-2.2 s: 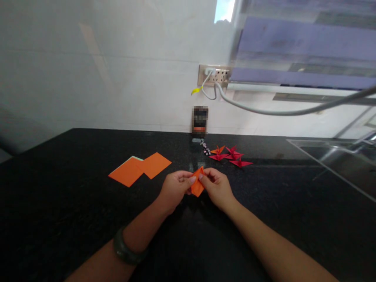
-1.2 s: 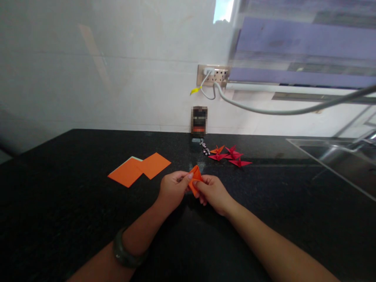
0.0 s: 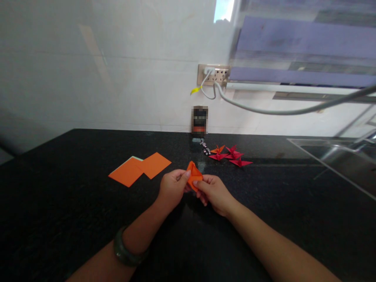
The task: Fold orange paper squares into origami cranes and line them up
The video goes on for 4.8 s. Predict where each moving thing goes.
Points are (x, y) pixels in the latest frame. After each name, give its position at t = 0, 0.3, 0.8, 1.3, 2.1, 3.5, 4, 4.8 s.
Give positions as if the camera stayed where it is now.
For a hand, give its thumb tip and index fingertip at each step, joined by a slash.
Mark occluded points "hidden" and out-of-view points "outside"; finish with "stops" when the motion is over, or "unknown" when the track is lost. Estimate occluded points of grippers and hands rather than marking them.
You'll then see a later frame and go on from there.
partly folded orange origami paper: (194, 175) (194, 177) (195, 177) (195, 178) (196, 181) (195, 181) (194, 184) (191, 180)
left hand: (192, 171)/(192, 179) (190, 172)/(190, 180) (192, 173)/(192, 177) (194, 175)/(193, 179) (194, 178)/(195, 178) (196, 178)/(196, 183) (195, 177)/(194, 182) (188, 172)/(187, 182)
right hand: (193, 181)/(194, 188) (191, 188)/(193, 193) (191, 185)/(191, 192) (198, 176)/(201, 184) (198, 178)/(201, 184) (196, 176)/(198, 178) (195, 177)/(197, 180) (196, 182)/(197, 187)

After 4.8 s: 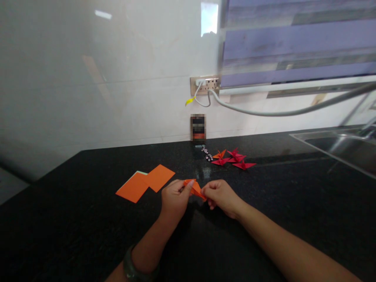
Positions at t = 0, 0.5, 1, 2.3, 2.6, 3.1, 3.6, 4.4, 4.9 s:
left hand: (192, 181)/(191, 192) (193, 183)/(193, 196) (192, 178)/(194, 183) (204, 188)/(206, 186) (203, 191)/(206, 191) (197, 192)/(207, 185) (197, 192)/(207, 185) (201, 186)/(204, 183) (204, 190)/(207, 187)
right hand: (200, 191)/(202, 196) (196, 193)/(199, 204) (200, 182)/(200, 178) (206, 183)/(203, 178) (206, 184)/(204, 182) (208, 182)/(205, 183) (207, 182)/(205, 184) (203, 187)/(202, 185) (203, 184)/(198, 184)

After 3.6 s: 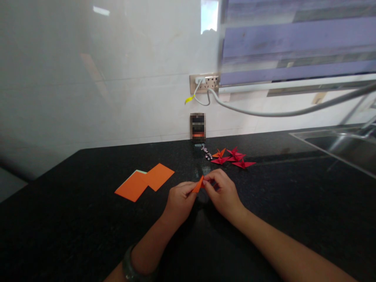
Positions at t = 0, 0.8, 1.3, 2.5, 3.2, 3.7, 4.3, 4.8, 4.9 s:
left hand: (196, 191)/(206, 184) (201, 185)/(204, 182) (204, 189)/(207, 186) (201, 189)/(201, 179) (202, 187)/(204, 179) (191, 179)/(197, 178) (196, 181)/(204, 184) (194, 181)/(201, 179) (196, 181)/(203, 180)
right hand: (207, 181)/(204, 183) (203, 186)/(201, 185) (202, 183)/(197, 184) (199, 192)/(191, 189) (199, 189)/(192, 187) (200, 186)/(192, 181) (202, 189)/(195, 188) (199, 192)/(195, 191) (199, 192)/(195, 194)

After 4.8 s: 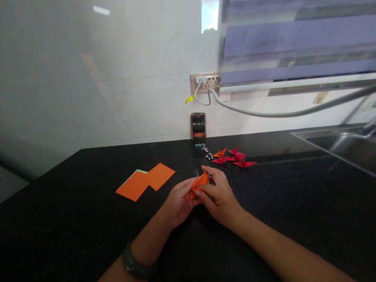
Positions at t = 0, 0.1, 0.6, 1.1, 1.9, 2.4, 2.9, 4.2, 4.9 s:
partly folded orange origami paper: (200, 184) (200, 184) (196, 185) (198, 185) (198, 188) (192, 184) (194, 186) (198, 186) (197, 187)
left hand: (195, 181)/(202, 178) (197, 181)/(203, 179) (192, 177)/(199, 182) (200, 182)/(204, 177) (201, 183)/(205, 181) (192, 179)/(194, 186) (192, 179)/(196, 187) (198, 185)/(197, 181) (195, 185)/(195, 181)
right hand: (200, 192)/(196, 191) (200, 192)/(196, 193) (198, 196)/(197, 197) (204, 183)/(204, 189) (203, 185)/(206, 192) (204, 189)/(200, 181) (196, 197)/(195, 201) (202, 187)/(198, 182) (207, 186)/(198, 183)

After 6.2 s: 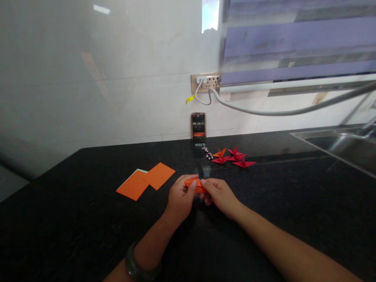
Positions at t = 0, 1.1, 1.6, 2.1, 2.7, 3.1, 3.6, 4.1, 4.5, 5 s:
left hand: (196, 182)/(198, 177) (196, 182)/(198, 178) (194, 181)/(196, 178) (191, 180)/(193, 178) (195, 181)/(193, 185) (197, 180)/(196, 184) (195, 178)/(195, 182) (194, 178)/(193, 182) (197, 181)/(195, 182) (199, 183)/(198, 184)
right hand: (200, 180)/(200, 194) (204, 185)/(205, 198) (202, 184)/(199, 196) (198, 189)/(201, 199) (197, 187)/(201, 188) (199, 184)/(204, 188) (208, 173)/(203, 192) (201, 181)/(200, 190) (197, 187)/(199, 187) (198, 187)/(199, 190)

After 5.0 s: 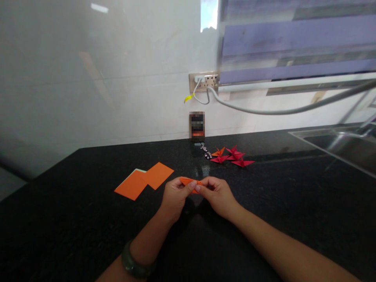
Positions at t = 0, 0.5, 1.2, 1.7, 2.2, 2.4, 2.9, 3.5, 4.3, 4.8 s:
partly folded orange origami paper: (192, 185) (192, 186) (194, 180) (194, 183) (198, 181) (194, 176) (196, 168) (197, 176) stops
left hand: (197, 183)/(196, 183) (194, 180)/(194, 183) (195, 180)/(195, 186) (192, 181)/(191, 189) (199, 184)/(199, 186) (197, 176)/(197, 179) (199, 171)/(198, 171) (201, 175)/(200, 175) stops
right hand: (195, 186)/(197, 190) (193, 193)/(196, 199) (194, 189)/(197, 195) (193, 190)/(197, 198) (202, 177)/(204, 185) (199, 173)/(199, 176) (200, 174)/(202, 174) (201, 175)/(203, 175) (201, 174)/(201, 178) (202, 174)/(201, 174)

